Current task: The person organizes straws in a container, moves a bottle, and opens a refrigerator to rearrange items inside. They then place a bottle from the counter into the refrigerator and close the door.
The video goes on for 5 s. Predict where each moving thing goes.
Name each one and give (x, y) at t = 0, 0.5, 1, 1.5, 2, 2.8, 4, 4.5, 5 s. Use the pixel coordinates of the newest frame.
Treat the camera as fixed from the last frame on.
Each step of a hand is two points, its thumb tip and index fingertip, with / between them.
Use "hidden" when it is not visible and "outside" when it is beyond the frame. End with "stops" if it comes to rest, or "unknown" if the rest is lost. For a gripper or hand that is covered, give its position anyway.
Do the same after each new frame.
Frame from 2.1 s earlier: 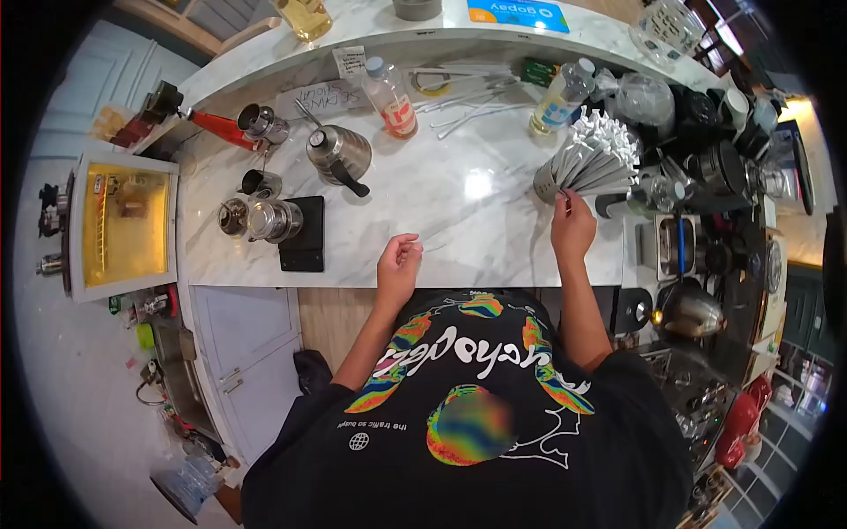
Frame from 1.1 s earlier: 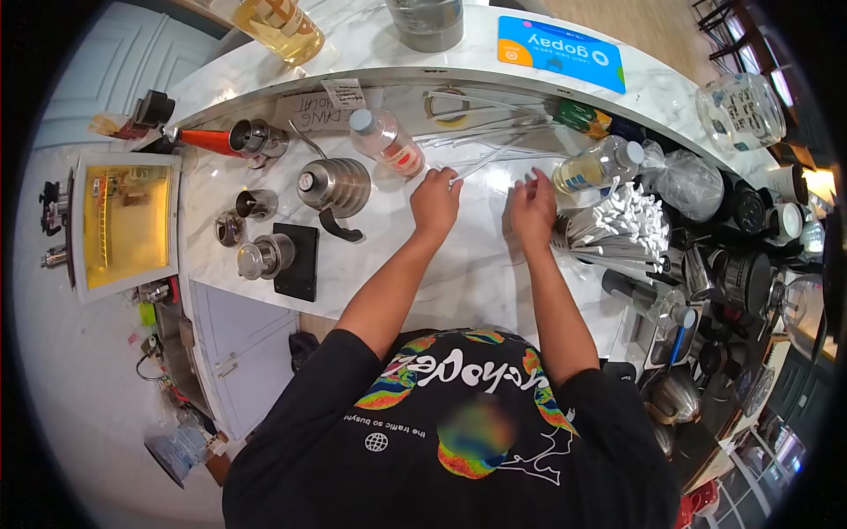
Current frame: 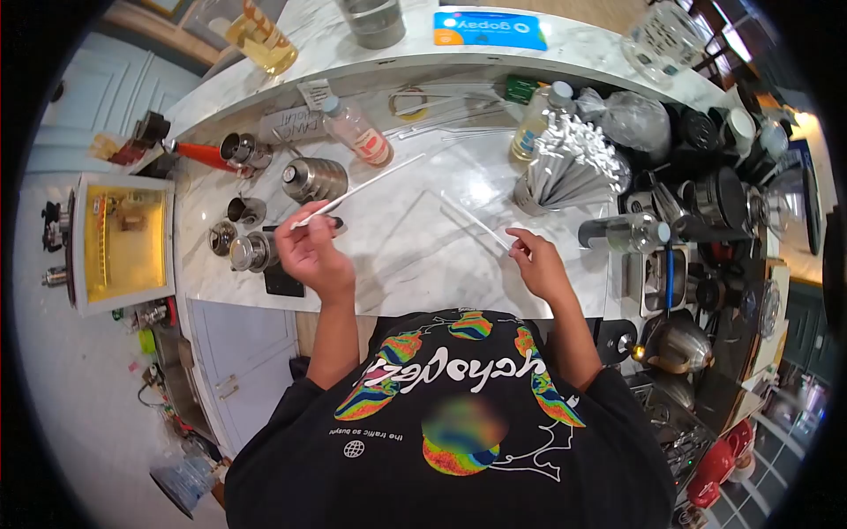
white paper-wrapped straw: (357, 189) (397, 202) (514, 189) (526, 168) hidden hidden hidden hidden hidden
white paper-wrapped straw: (476, 222) (625, 196) (597, 202) hidden hidden hidden hidden hidden hidden
white paper-wrapped straw: hidden hidden hidden hidden hidden (463, 118) (445, 142) (435, 206) (429, 212)
white paper-wrapped straw: hidden hidden hidden hidden hidden hidden (492, 143) (487, 192) (493, 233)
left hand: (311, 218)/(305, 214) (337, 215)/(325, 205) (508, 194)/(499, 177) (550, 173)/(540, 150) (551, 178)/(544, 111) (511, 182)/(489, 130) (421, 174)/(418, 167) (403, 235)/(400, 231) (406, 253)/(401, 242)
right hand: (515, 250)/(510, 232) (590, 202)/(597, 190) (580, 195)/(590, 183) (592, 211)/(596, 204) (564, 181)/(604, 150) (577, 192)/(622, 170) (469, 168)/(467, 158) (473, 226)/(468, 219) (491, 246)/(484, 239)

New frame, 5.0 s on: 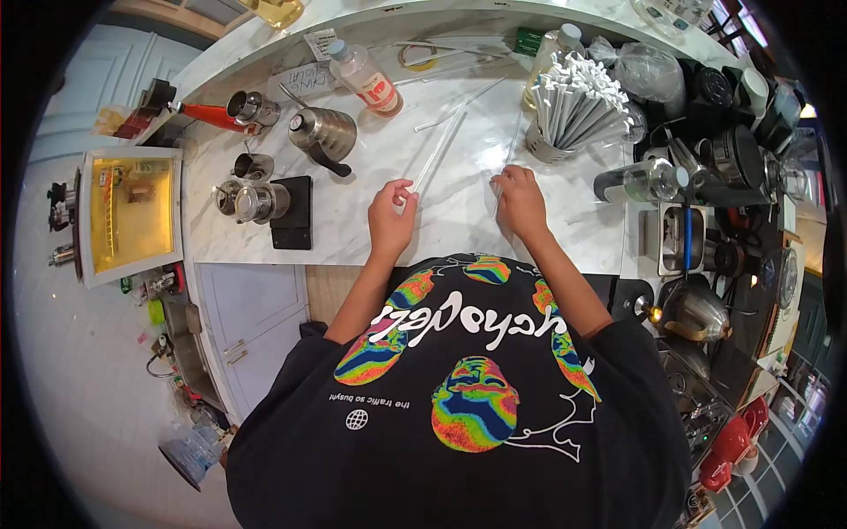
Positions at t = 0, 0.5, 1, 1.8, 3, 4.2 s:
white paper-wrapped straw: (438, 155) (423, 173) (437, 183) (475, 187) (563, 89) hidden
white paper-wrapped straw: (506, 179) (503, 189) (502, 198) (636, 155) (609, 127) hidden
left hand: (415, 196)/(409, 185) (397, 189)/(389, 184) (410, 199)/(400, 186) (430, 197)/(421, 181) (565, 107)/(571, 70) (405, 133)/(398, 123)
right hand: (503, 192)/(496, 185) (494, 218)/(493, 211) (495, 223)/(494, 217) (637, 159)/(638, 153) (597, 134)/(603, 130) (461, 127)/(456, 107)

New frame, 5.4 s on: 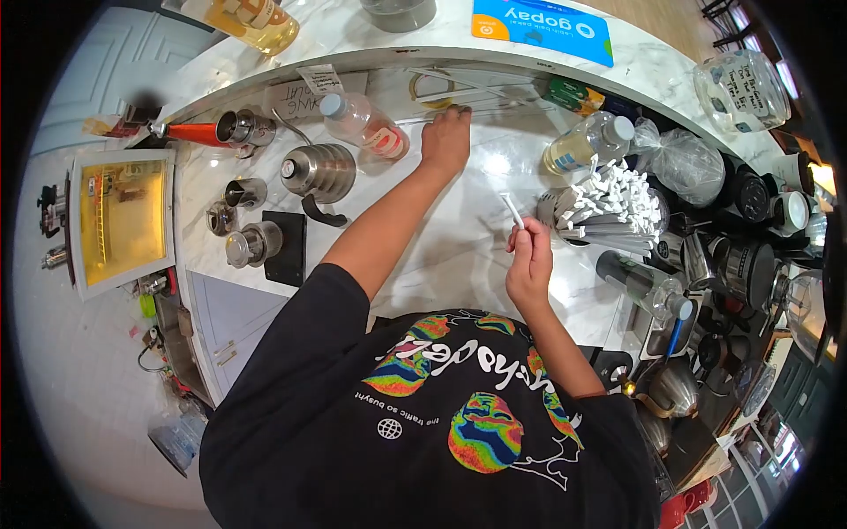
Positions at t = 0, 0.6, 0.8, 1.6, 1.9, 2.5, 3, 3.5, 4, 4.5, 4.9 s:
white paper-wrapped straw: (516, 216) (549, 276) (645, 325) (634, 283) (631, 280) hidden hidden hidden hidden hidden hidden
white paper-wrapped straw: (487, 110) (502, 122) (462, 168) (569, 216) (559, 207) hidden hidden hidden hidden hidden hidden
pair of white paper-wrapped straws: hidden hidden hidden (486, 134) (486, 134) (486, 134) (454, 143) (456, 150) (442, 185) (466, 266) (503, 323)
white paper-wrapped straw: hidden hidden hidden hidden hidden hidden (499, 134) (495, 169) (492, 229) (626, 318) (630, 263)
left hand: (462, 131)/(467, 112) (487, 134)/(481, 124) (471, 167)/(461, 159) (576, 235)/(567, 227) (565, 232)/(554, 227) (435, 206)/(422, 187) (423, 168)/(417, 153) (424, 175)/(419, 171) (403, 223)/(400, 214) (376, 298)/(381, 295) (408, 336)/(407, 335)
right hand: (519, 231)/(514, 224) (549, 268)/(546, 262) (622, 291)/(620, 283) (608, 248)/(613, 239) (604, 244)/(610, 236) (521, 256)/(530, 241) (473, 156)/(472, 132) (480, 187)/(475, 176) (469, 252)/(468, 242) (633, 322)/(643, 316) (634, 263)/(638, 251)

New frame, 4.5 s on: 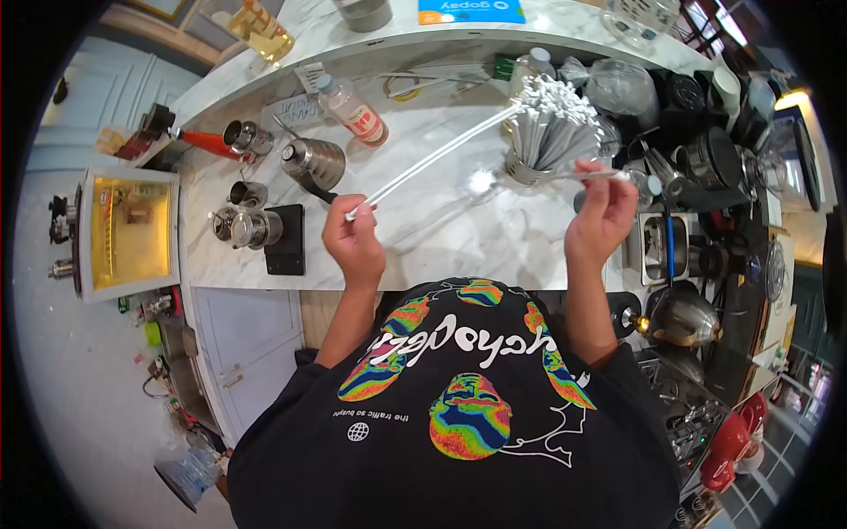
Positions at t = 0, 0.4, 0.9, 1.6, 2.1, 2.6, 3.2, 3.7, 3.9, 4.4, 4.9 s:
pair of white paper-wrapped straws: (434, 157) (468, 177) (521, 162) (529, 125) (532, 126) hidden hidden hidden hidden hidden hidden
white paper-wrapped straw: (586, 176) (582, 152) (577, 153) hidden hidden hidden hidden hidden hidden hidden hidden
white paper-wrapped straw: hidden hidden hidden hidden hidden hidden (431, 86) (438, 98) (435, 106) (407, 161) (421, 156)
white paper-wrapped straw: hidden hidden hidden hidden hidden (437, 77) (437, 77) (432, 81) (426, 79) (428, 90) (574, 174)
left hand: (364, 204)/(368, 204) (390, 205)/(390, 209) (500, 163)/(493, 158) (536, 126)/(529, 118) (534, 129)/(532, 113) (426, 166)/(413, 148) (423, 120)/(408, 104) (415, 123)/(415, 113) (416, 138)/(417, 129) (397, 208)/(397, 190) (422, 216)/(420, 206)
right hand: (595, 177)/(601, 168) (585, 149)/(585, 141) (577, 154)/(576, 149) (573, 150)/(575, 147) (571, 149)/(575, 143) (513, 194)/(519, 185) (468, 86)/(479, 72) (471, 89)/(472, 87) (474, 91)/(473, 89) (474, 113)/(473, 102) (630, 200)/(651, 182)

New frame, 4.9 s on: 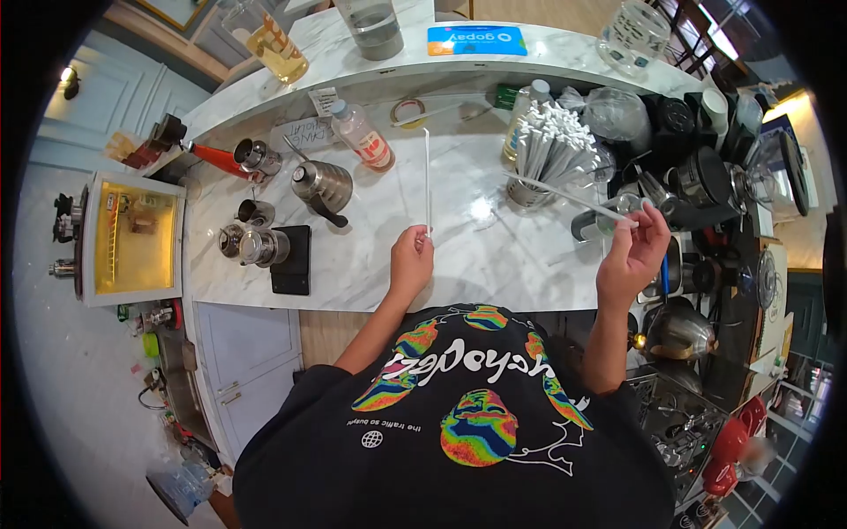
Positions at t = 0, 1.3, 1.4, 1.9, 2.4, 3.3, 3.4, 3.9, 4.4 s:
white paper-wrapped straw: (427, 183) (479, 136) (497, 143) (519, 162) (525, 159) hidden hidden hidden hidden
white paper-wrapped straw: (572, 198) (584, 174) (579, 171) hidden hidden hidden hidden hidden hidden
left hand: (427, 240)/(426, 230) (509, 183)/(502, 175) (521, 184)/(512, 175) (530, 182)/(527, 170) (525, 173)/(522, 166) (515, 178)/(512, 165) (503, 185)/(498, 167) (432, 198)/(424, 185) (435, 139)/(424, 121)
right hand: (623, 221)/(642, 203) (598, 176)/(604, 152) (590, 173)/(593, 151) (588, 164)/(590, 143) (580, 175)/(584, 155) (577, 177)/(586, 156) (578, 183)/(591, 163) (508, 210)/(512, 192) (472, 150)/(485, 133)

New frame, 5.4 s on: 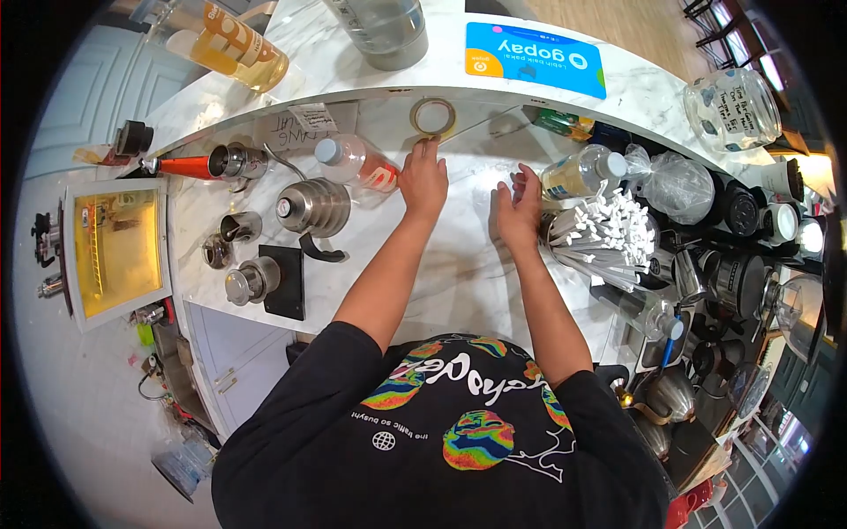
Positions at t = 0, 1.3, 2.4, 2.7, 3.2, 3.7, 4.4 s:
white paper-wrapped straw: (466, 123) (425, 238) (448, 248) (485, 231) (486, 213) (543, 193) (552, 241)
white paper-wrapped straw: hidden (476, 113) (606, 313) (640, 308) (607, 260) (607, 257) hidden
left hand: (441, 160)/(436, 139) (399, 286)/(398, 268) (431, 313)/(428, 289) (461, 307)/(465, 284) (492, 301)/(497, 291) (557, 276)/(558, 263) (572, 272)/(574, 251)
right hand: (501, 187)/(520, 167) (475, 122)/(478, 113) (596, 317)/(604, 313) (635, 313)/(643, 308) (593, 266)/(604, 257) (587, 270)/(595, 262) (598, 288)/(605, 278)

